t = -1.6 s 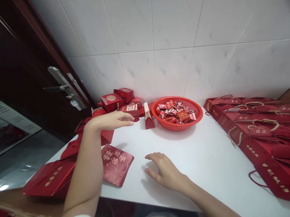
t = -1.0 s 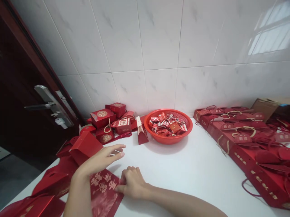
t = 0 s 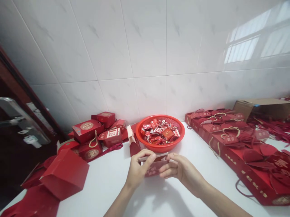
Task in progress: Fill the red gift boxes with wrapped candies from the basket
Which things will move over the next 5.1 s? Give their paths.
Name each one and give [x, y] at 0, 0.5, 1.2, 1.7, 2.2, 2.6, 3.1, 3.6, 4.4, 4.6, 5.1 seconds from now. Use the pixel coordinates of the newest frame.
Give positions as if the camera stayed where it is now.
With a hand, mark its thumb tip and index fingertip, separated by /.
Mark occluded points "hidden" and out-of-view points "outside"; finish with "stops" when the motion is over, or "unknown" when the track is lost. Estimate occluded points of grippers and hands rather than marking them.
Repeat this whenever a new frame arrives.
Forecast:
left hand: [155, 153]/[155, 160] [155, 150]/[154, 158] [163, 147]/[168, 141] [156, 133]/[154, 133] [163, 126]/[165, 126] [158, 132]/[164, 130] [155, 134]/[157, 137] [159, 140]/[157, 138] [162, 142]/[162, 142] [162, 133]/[161, 136] [164, 125]/[163, 121]
right hand: [169, 155]/[167, 161] [168, 129]/[170, 130] [169, 126]/[167, 121] [168, 124]/[167, 123] [164, 127]/[164, 124] [167, 126]/[167, 125] [169, 124]/[171, 123] [166, 122]/[172, 125] [167, 125]/[167, 123] [167, 123]/[168, 123] [165, 126]/[166, 124]

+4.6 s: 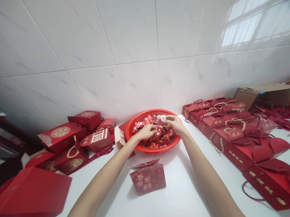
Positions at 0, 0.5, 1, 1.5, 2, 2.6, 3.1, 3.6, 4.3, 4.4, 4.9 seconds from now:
handful of red and gold wrapped candies: [164, 120] [161, 122] [167, 118] [165, 120] [163, 120] [165, 120] [166, 118] [166, 118] [157, 122] [156, 123] [160, 135]
left hand: [157, 132]/[156, 135] [159, 123]/[157, 117] [159, 145]/[157, 143] [155, 131]/[158, 132] [150, 124]/[157, 123] [160, 132]/[156, 114] [152, 141]/[156, 144] [155, 141]/[153, 141] [153, 136]/[147, 143] [150, 140]/[147, 145] [143, 161]/[148, 162]
right hand: [163, 121]/[163, 120] [160, 125]/[161, 122] [165, 118]/[168, 118] [162, 121]/[163, 119] [162, 120]/[162, 119] [162, 119]/[163, 118] [164, 119]/[165, 118] [163, 119]/[164, 117] [152, 126]/[150, 119] [151, 128]/[150, 120] [154, 146]/[156, 134]

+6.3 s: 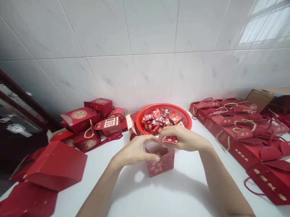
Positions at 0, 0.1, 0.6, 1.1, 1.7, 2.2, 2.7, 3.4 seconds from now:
red paper gift pouch with gold characters: [161, 162] [161, 162] [161, 160] [161, 161] [176, 160] [175, 160] [175, 159] [172, 159]
handful of red and gold wrapped candies: [169, 139] [168, 136] [161, 147] hidden hidden hidden hidden hidden
left hand: [160, 159]/[162, 141] [159, 159]/[162, 142] [160, 159]/[161, 139] [160, 157]/[162, 144] [170, 147]/[170, 134] [167, 147]/[166, 147] [168, 151]/[167, 147] [163, 150]/[166, 149]
right hand: [162, 144]/[160, 146] [161, 142]/[162, 142] [161, 146]/[161, 147] [164, 139]/[161, 139] [180, 150]/[176, 145] [188, 146]/[178, 145] [186, 147]/[179, 149] [186, 154]/[178, 153]

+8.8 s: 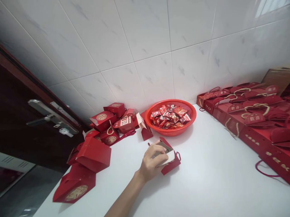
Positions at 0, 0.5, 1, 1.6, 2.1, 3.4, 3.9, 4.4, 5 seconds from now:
red gift box with cord handles and white interior: [167, 158] [169, 157] [167, 156] [168, 154] [171, 154] [172, 151] stops
handful of red and white wrapped candies: hidden hidden hidden hidden hidden [161, 122] [160, 112] [167, 109] [174, 112]
left hand: [167, 158]/[167, 161] [168, 163]/[174, 163] [164, 161]/[166, 163] [164, 154]/[161, 135] [160, 152]/[162, 136] unknown

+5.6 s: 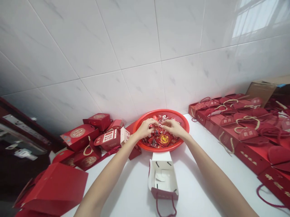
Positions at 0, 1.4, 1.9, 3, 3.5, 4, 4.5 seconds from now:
handful of red and white wrapped candies: [162, 126] [163, 123] [163, 125] [164, 123] [165, 122] [170, 123] [169, 123]
left hand: [154, 128]/[160, 127] [161, 132]/[160, 118] [162, 131]/[163, 126] [161, 129]/[161, 126] [164, 126]/[162, 119] [154, 149]/[157, 141] [158, 146]/[160, 136]
right hand: [161, 126]/[160, 126] [162, 126]/[167, 122] [161, 131]/[160, 125] [164, 125]/[163, 120] [164, 125]/[163, 121] [166, 123]/[169, 120] [166, 120]/[169, 119]

